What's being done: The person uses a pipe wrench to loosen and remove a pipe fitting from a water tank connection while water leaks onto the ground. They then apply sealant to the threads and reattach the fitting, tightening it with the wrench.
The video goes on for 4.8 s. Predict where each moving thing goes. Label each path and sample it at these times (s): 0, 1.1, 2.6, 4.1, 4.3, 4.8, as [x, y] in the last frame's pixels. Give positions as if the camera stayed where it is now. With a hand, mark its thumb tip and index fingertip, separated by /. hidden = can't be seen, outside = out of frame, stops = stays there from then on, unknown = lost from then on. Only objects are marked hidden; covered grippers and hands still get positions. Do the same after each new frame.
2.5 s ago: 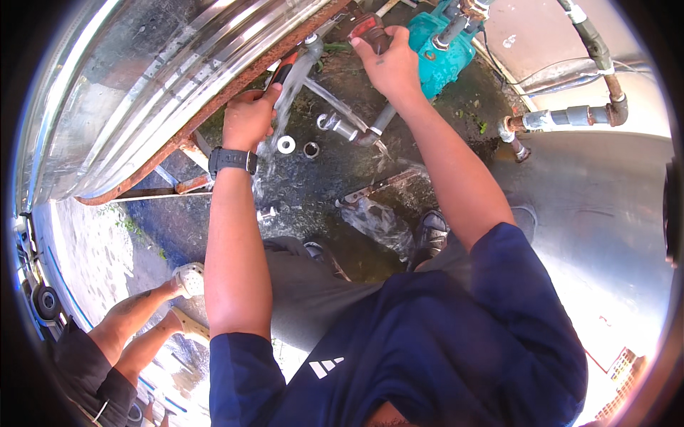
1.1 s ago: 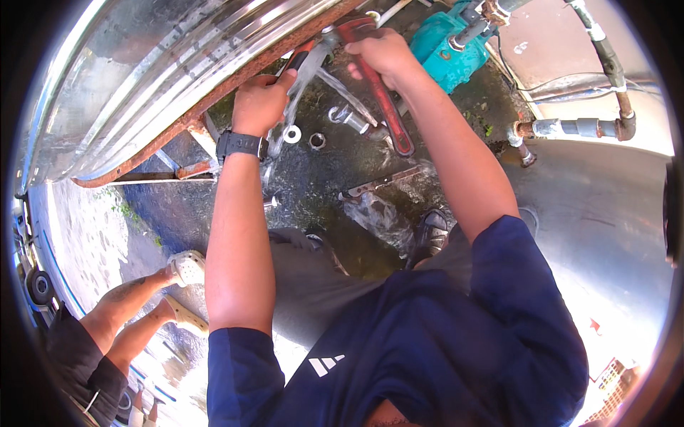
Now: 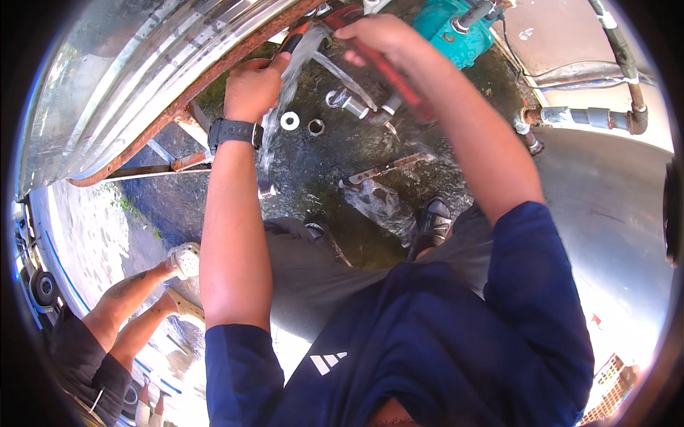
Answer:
red pipe wrench: [379, 64] [421, 68] [403, 44] [361, 81] [352, 86] [352, 62]
gray elbow pipe fitting: [326, 15] [326, 15] [326, 15] [326, 15] [326, 15] [337, 4]
right hand: [334, 31]/[339, 34] [406, 9]/[411, 24] [341, 20]/[347, 29] [332, 35]/[337, 34] [327, 34]/[333, 33] [344, 86]/[342, 102]

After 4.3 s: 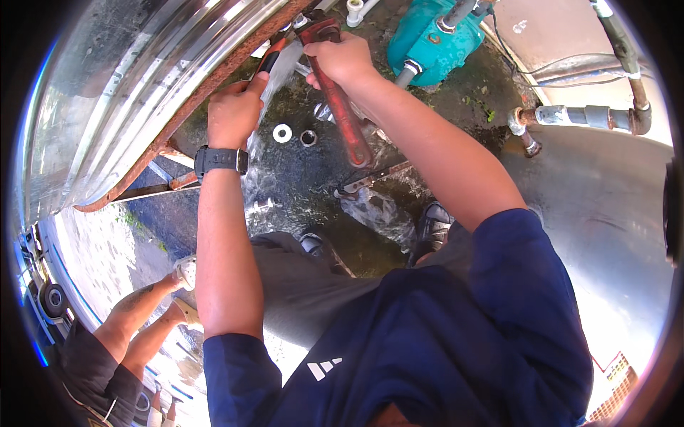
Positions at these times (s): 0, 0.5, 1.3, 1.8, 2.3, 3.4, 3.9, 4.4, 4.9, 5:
red pipe wrench: [337, 98] [331, 76] [290, 95] [350, 67] [346, 78] [345, 71] [306, 90] [306, 96] [300, 88] [299, 89]
adjustable wrench with black and orange handle: [268, 62] [268, 66] [268, 73] [266, 72] [265, 72] [269, 68] [282, 58] [266, 58] [259, 61] [261, 63]
left hand: [266, 72]/[261, 91] [260, 78]/[262, 100] [256, 80]/[275, 88] [256, 73]/[273, 89] [255, 71]/[276, 85] [261, 69]/[279, 85] [276, 57]/[292, 72] [263, 66]/[269, 94] [258, 76]/[258, 77] [264, 70]/[265, 72]
right hand: [307, 47]/[314, 45] [324, 103]/[324, 118] [274, 137]/[273, 157] [341, 86]/[339, 116] [349, 101]/[361, 121] [350, 91]/[364, 113] [289, 115]/[297, 145] [286, 118]/[293, 144] [278, 118]/[281, 145] [277, 117]/[280, 145]

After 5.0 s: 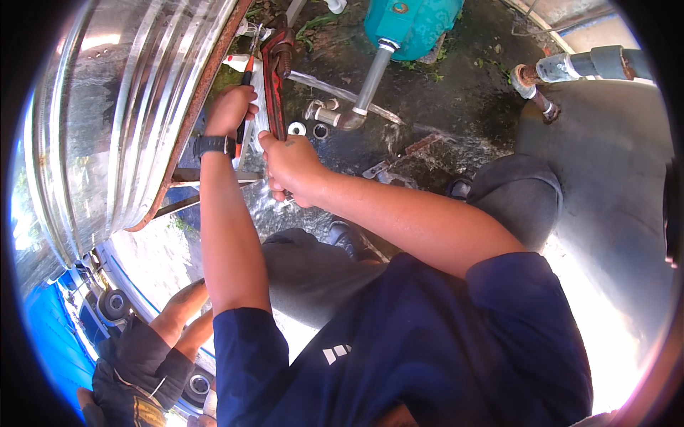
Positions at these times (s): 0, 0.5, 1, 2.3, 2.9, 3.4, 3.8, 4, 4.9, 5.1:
red pipe wrench: [275, 101] [275, 103] [274, 102] [271, 101] [262, 106] [251, 111] [251, 105] [248, 107] [242, 107] [248, 104]
adjustable wrench with black and orange handle: [246, 81] [245, 55] [239, 65] [228, 90] [230, 85] [233, 87] [231, 86] [230, 88] [229, 86] [234, 89]
left hand: [249, 87]/[254, 86] [256, 41]/[244, 56] [252, 54]/[240, 50] [223, 98]/[223, 119] [224, 100]/[228, 124] [226, 104]/[219, 117] [226, 104]/[220, 121] [227, 104]/[220, 121] [219, 117]/[219, 125] [231, 107]/[227, 120]
right hand: [261, 132]/[269, 156] [262, 133]/[268, 163] [259, 136]/[268, 158] [256, 137]/[261, 154] [249, 138]/[250, 160] [232, 139]/[231, 155] [230, 140]/[231, 146] [220, 150]/[231, 148] [219, 142]/[229, 149] [222, 149]/[228, 156]

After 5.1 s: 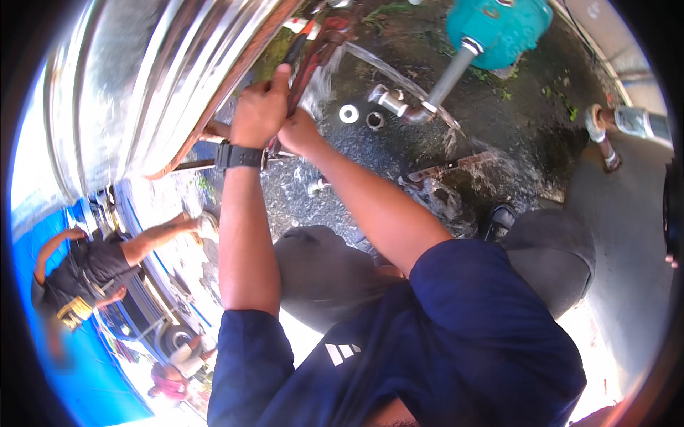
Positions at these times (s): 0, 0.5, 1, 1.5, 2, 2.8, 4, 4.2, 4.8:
red pipe wrench: [306, 73] [303, 68] [330, 78] [399, 15] [376, 45] [395, 3] [309, 74] [311, 74] [403, 8]
adjustable wrench with black and orange handle: [295, 51] [293, 50] [301, 45] [307, 41] [303, 46] stops
gray elbow pipe fitting: [338, 1] [338, 1] outside [341, 4] [340, 8] [345, 7] [352, 0] [349, 2] [340, 7]
left hand: [289, 69]/[279, 83] [279, 73]/[282, 83] [298, 66]/[285, 78] [298, 56]/[281, 74] [297, 55]/[285, 74] [304, 61]/[290, 75] [301, 64]/[302, 57] [303, 60]/[300, 82] [299, 55]/[300, 81]
right hand: [267, 112]/[272, 123] [259, 110]/[270, 109] [307, 86]/[314, 95] [413, 32]/[427, 30] [394, 54]/[410, 51] [439, 22]/[455, 13] [300, 78]/[305, 82] [289, 95]/[293, 94] [439, 20]/[461, 17]

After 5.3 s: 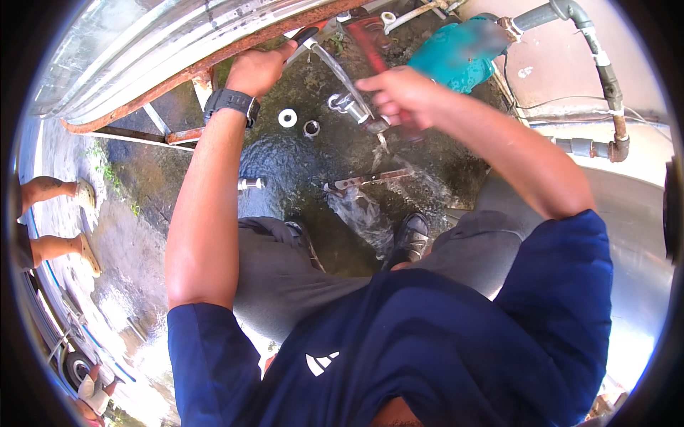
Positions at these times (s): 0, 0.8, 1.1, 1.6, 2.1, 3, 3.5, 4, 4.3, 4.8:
red pipe wrench: [376, 64] [411, 50] [419, 51] [425, 46] [468, 98] [348, 154] stops
adjustable wrench with black and orange handle: [300, 37] [302, 37] [303, 37] [298, 40] [294, 45] [287, 53] [281, 61] [292, 49] [296, 44] [295, 42]
left hand: [294, 45]/[275, 67] [297, 45]/[281, 69] [295, 46]/[277, 71] [304, 52]/[272, 65] [302, 52]/[288, 40] [300, 54]/[287, 50] [299, 54]/[283, 60] [296, 55]/[275, 60] [294, 54]/[270, 64] [293, 55]/[272, 65]
right hand: [356, 85]/[376, 90] [406, 70]/[421, 73] [407, 70]/[423, 70] [426, 62]/[444, 64] [475, 120]/[492, 129] [353, 31]/[365, 22] [340, 29]/[339, 15] [333, 28]/[354, 28] [333, 20]/[356, 21] [338, 32]/[358, 31]

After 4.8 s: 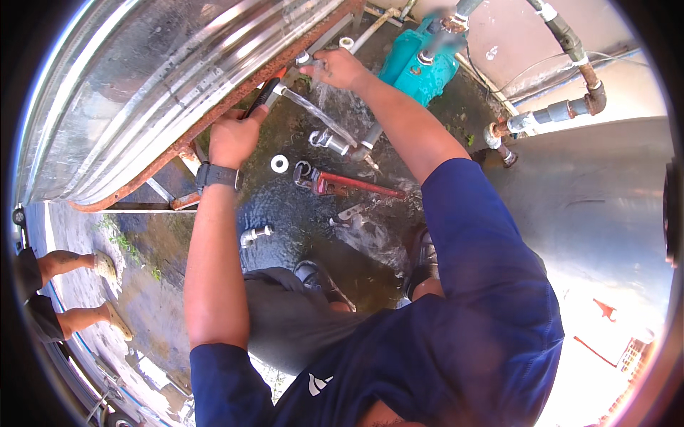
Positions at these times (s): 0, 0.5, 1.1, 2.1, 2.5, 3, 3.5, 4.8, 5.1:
adjustable wrench with black and orange handle: [264, 94] [264, 87] [264, 90] [258, 109] hidden hidden hidden [267, 92] [266, 93]
left hand: [265, 107]/[249, 120] [260, 104]/[243, 116] [262, 106]/[246, 117] [251, 128]/[256, 115] [304, 108]/[294, 103] [234, 102]/[228, 104] [278, 94]/[269, 102] [264, 99]/[240, 109] [268, 97]/[242, 113]
right hand: [302, 72]/[321, 65] [304, 75]/[305, 73] [295, 73]/[304, 62] [307, 81]/[303, 73] [335, 60]/[325, 60] [317, 49]/[315, 50] [326, 50]/[315, 58] [312, 72]/[302, 61] [308, 73]/[302, 64]

